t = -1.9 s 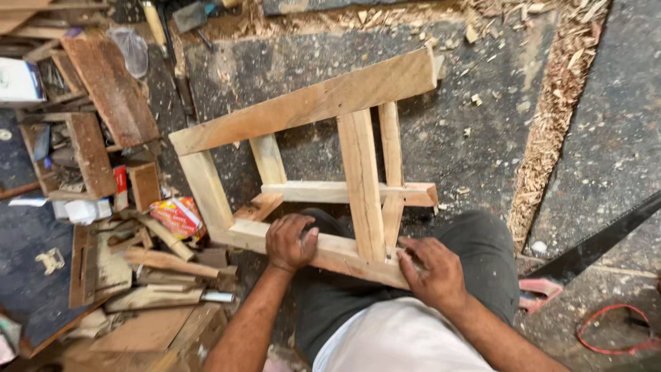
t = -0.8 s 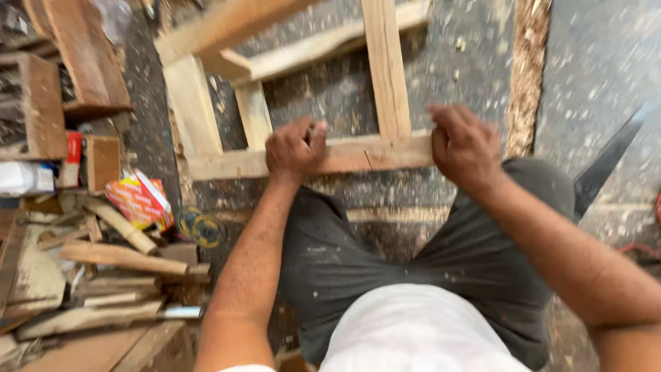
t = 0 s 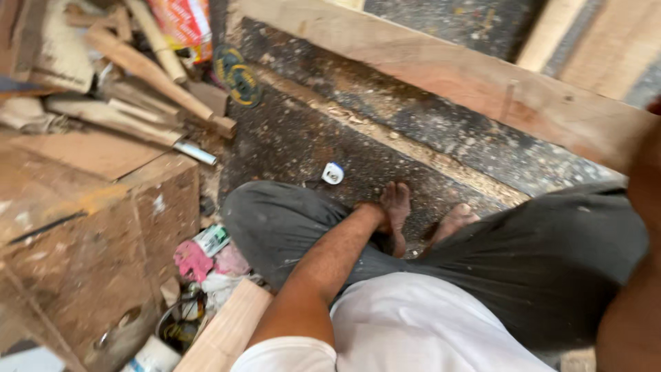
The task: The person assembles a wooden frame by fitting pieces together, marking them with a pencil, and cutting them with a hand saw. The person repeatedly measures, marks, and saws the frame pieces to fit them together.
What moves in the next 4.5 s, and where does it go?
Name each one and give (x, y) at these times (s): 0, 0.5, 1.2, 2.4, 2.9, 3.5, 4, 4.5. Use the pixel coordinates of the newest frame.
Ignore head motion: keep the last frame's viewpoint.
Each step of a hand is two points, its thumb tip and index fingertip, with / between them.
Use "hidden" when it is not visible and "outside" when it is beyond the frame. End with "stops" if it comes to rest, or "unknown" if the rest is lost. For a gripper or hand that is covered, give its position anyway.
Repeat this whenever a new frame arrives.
wooden stool frame: (465, 62) outside outside outside stops
small tape measure: (333, 174) (336, 143) (347, 24) outside outside outside outside outside
left hand: (408, 209)/(394, 201) (305, 164)/(299, 159) (346, 33)/outside outside outside outside outside outside

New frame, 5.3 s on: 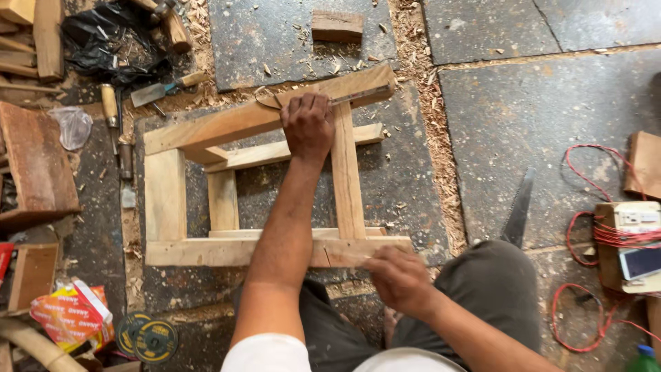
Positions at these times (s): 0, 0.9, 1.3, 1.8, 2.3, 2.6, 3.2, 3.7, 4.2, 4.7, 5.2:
wooden stool frame: (274, 176) (274, 176) (274, 176) (274, 176) (274, 176) (274, 176) (274, 176) (274, 176) (285, 162) (278, 159) (272, 160)
small tape measure: (308, 103) (313, 218) (309, 221) (312, 217) (311, 214) (311, 212) (263, 250) hidden hidden hidden hidden
hand saw with red handle: (516, 217) (516, 217) (516, 217) (516, 217) (516, 217) (516, 217) (516, 217) (516, 217) (516, 217) (516, 217) (515, 247)
short pencil: hidden (416, 223) (433, 239) (420, 228) (410, 223) (410, 224) (523, 227) (471, 231) (415, 236) hidden hidden
left hand: (330, 104)/(324, 100) (341, 221)/(336, 211) (339, 225)/(332, 216) (335, 220)/(328, 216) (332, 216)/(325, 210) (332, 215)/(325, 209) (265, 249)/(262, 246) (252, 334)/(251, 338) (268, 263)/(237, 242) (330, 236)/(300, 204) (316, 235)/(295, 205)
right hand: (374, 266)/(369, 261) (420, 223)/(415, 215) (427, 239)/(428, 229) (417, 229)/(415, 223) (406, 223)/(402, 216) (406, 222)/(402, 214) (514, 226)/(512, 221) (445, 241)/(446, 227) (401, 243)/(407, 218) (389, 214)/(394, 194) (506, 271)/(516, 267)

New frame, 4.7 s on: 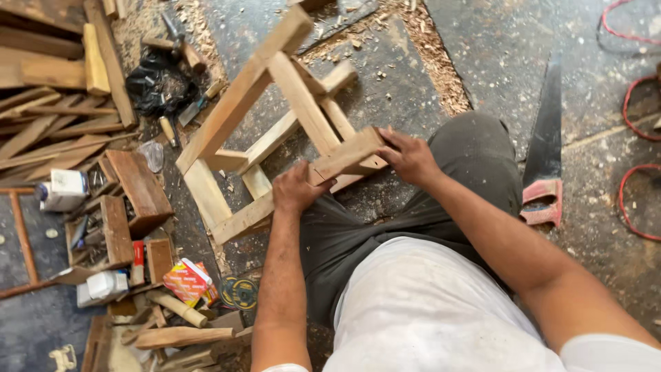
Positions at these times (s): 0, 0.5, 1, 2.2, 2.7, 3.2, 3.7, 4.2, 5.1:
wooden stool frame: (279, 134) (278, 138) (280, 135) (260, 146) stops
hand saw with red handle: (544, 145) (546, 149) (551, 148) (350, 122) (350, 119) (359, 128) (356, 127) (356, 131) (362, 147)
left hand: (335, 185)/(307, 166) (324, 186)/(300, 166) (325, 187)/(298, 166) (320, 31)/(304, 9) (315, 43)/(303, 15) (323, 43)/(295, 20) (320, 46)/(294, 25) (316, 49)/(291, 28) (316, 53)/(291, 35)
right hand: (376, 151)/(381, 132) (544, 179)/(559, 171) (556, 176)/(564, 191) (400, 172)/(402, 158) (400, 179)/(398, 156) (405, 180)/(405, 159) (402, 185)/(402, 161) (403, 189)/(400, 167) (421, 158)/(415, 144)

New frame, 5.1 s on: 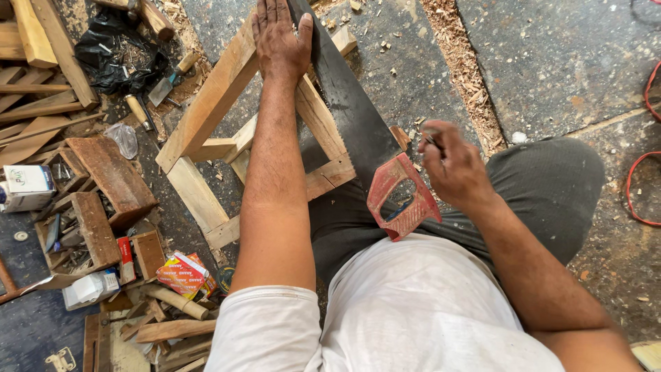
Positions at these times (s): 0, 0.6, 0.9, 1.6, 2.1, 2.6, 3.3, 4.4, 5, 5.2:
wooden stool frame: (251, 139) (251, 139) (251, 139) (251, 139) (251, 139) (251, 139) (251, 139) (251, 139) (271, 130) (267, 121)
hand saw with red handle: (364, 129) (372, 127) (375, 126) (375, 127) (383, 126) (390, 117) (393, 116) (360, 111) (645, 119) (622, 123)
short pencil: (432, 142) (400, 132) (438, 116) (373, 32) outside hidden hidden (410, 183) (601, 167) (569, 179)
left hand: (307, 15)/outside (313, 12)/outside (317, 12)/outside (317, 16)/outside (320, 10)/outside (328, 10)/outside (327, 6)/outside (300, 8)/outside (299, 167)/(291, 162) (291, 156)/(287, 159)
right hand: (429, 143)/(422, 127) (401, 138)/(401, 131) (437, 124)/(431, 115) (424, 183)/(418, 159) outside outside outside (418, 184)/(410, 186) (601, 161)/(606, 159) (571, 168)/(589, 157)

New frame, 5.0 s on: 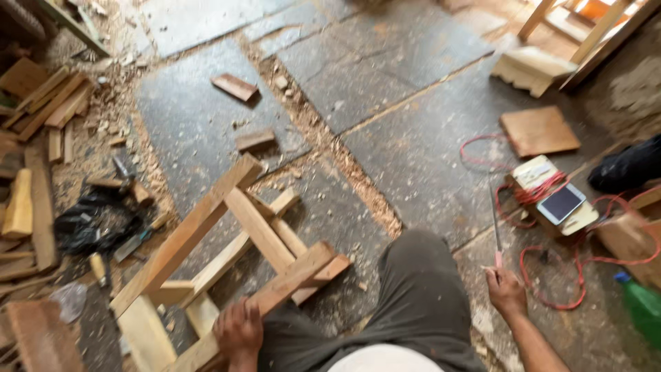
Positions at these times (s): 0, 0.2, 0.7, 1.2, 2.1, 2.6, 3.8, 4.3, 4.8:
wooden stool frame: (227, 269) (224, 263) (213, 225) (207, 232) (204, 233) (229, 274) (205, 284) (202, 287) (199, 284)
hand saw with red handle: (496, 232) (483, 236) (460, 223) (419, 222) stops
short pencil: (487, 270) (470, 282) hidden hidden hidden hidden (301, 202) (296, 197) (294, 194)
left hand: (252, 301)/(245, 300) (245, 294)/(241, 299) (223, 252)/(219, 261) (223, 233)/(227, 248) (227, 242)/(234, 248) (276, 324)/(277, 322) (249, 214)/(245, 216) (249, 207)/(250, 216) (248, 203)/(248, 212)
right hand: (483, 265)/(488, 263) (467, 273)/(475, 263) (477, 251)/(480, 260) (427, 341)/(406, 337) (279, 201)/(281, 181) (330, 286)/(329, 279) (298, 201)/(296, 195) (297, 199)/(295, 192) (295, 192)/(291, 188)

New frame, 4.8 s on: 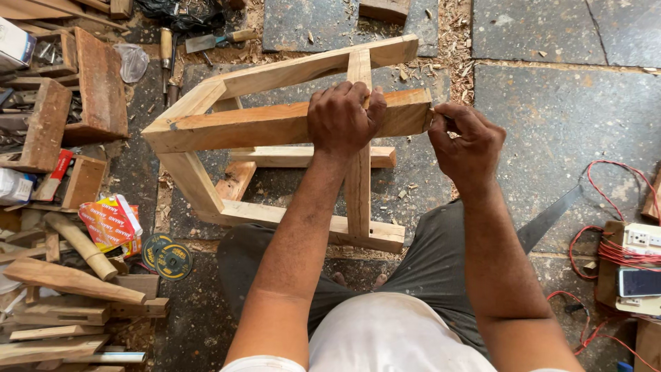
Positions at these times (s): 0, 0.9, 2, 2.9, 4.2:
wooden stool frame: (287, 147) (288, 125) (284, 150) stops
short pencil: (435, 114) (385, 192) hidden (424, 130) (397, 118)
left hand: (376, 89)/(362, 97) (319, 155)/(302, 166) (315, 234)/(299, 195) (282, 143)/(267, 121) (285, 143)/(267, 127)
right hand: (437, 112)/(436, 104) (365, 226)/(381, 196) (386, 216)/(390, 199) (420, 134)/(425, 128) (396, 102)/(400, 109)

